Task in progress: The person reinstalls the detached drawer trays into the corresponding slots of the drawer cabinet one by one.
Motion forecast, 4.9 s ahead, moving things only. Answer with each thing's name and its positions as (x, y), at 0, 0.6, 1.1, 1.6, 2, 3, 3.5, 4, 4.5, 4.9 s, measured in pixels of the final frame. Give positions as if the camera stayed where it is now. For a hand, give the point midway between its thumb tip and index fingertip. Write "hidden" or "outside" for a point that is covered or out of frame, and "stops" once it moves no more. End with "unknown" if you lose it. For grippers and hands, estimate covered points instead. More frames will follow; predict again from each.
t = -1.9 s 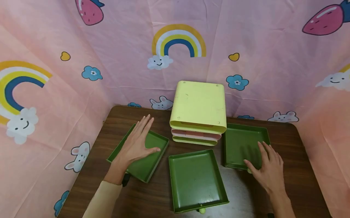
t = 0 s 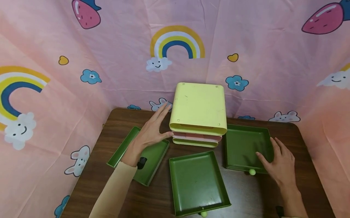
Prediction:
green drawer tray: (248, 149) (248, 149) (248, 149) (248, 149) (249, 150) (254, 151) (255, 156) (253, 160) (254, 164) (253, 168)
left hand: (166, 119) (173, 115) (173, 111) unknown
right hand: (259, 145) (264, 147) (263, 148) (262, 149) (261, 151) (269, 154) (269, 157) (269, 161) (270, 167) (266, 173)

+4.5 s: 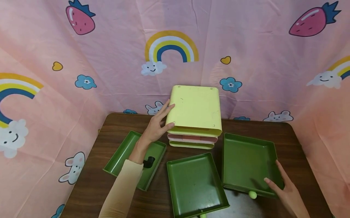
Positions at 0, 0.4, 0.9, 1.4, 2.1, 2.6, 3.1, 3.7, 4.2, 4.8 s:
green drawer tray: (250, 164) (249, 168) (247, 173) (242, 174) (230, 172) (215, 171) (205, 171) (194, 169) (193, 167) (191, 163)
right hand: (265, 166) (262, 172) (260, 179) (258, 180) (244, 179) (229, 177) (218, 176) (206, 173) (205, 171) (202, 165)

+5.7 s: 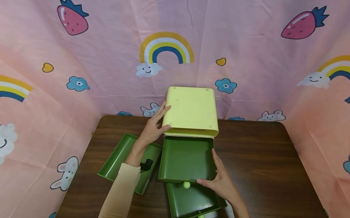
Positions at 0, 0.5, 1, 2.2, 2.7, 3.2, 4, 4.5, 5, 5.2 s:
green drawer tray: (188, 160) (187, 159) (186, 157) (187, 154) (188, 153) (189, 151) (188, 148) stops
right hand: (199, 163) (199, 161) (199, 158) (201, 157) (201, 157) (204, 160) (203, 154) (204, 151) (205, 146) (205, 146)

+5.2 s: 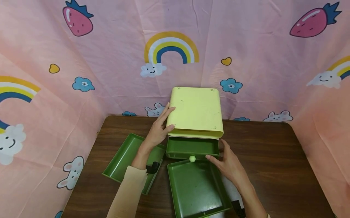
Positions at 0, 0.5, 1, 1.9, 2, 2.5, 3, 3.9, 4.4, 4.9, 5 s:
right hand: (209, 147) (210, 144) (210, 142) (208, 140) (208, 140) (206, 138) (206, 137) (205, 134) (204, 134) (206, 138) (208, 138)

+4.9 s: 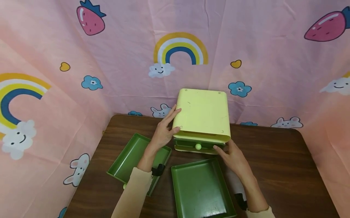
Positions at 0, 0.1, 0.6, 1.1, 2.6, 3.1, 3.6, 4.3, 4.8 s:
right hand: (213, 141) (215, 142) (219, 148) (219, 156) (217, 170) (215, 178) (216, 182) (217, 185) (217, 185)

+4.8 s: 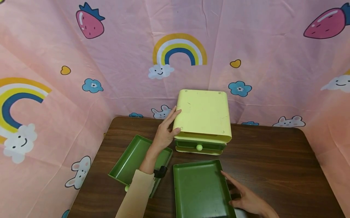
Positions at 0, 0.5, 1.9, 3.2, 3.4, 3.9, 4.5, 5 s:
green drawer tray: (203, 191) (203, 190) (199, 178) (197, 173) (197, 173) (198, 171) (199, 169) (198, 167)
right hand: (219, 186) (218, 186) (215, 179) (213, 172) (213, 171) (214, 168) (213, 168) (212, 166)

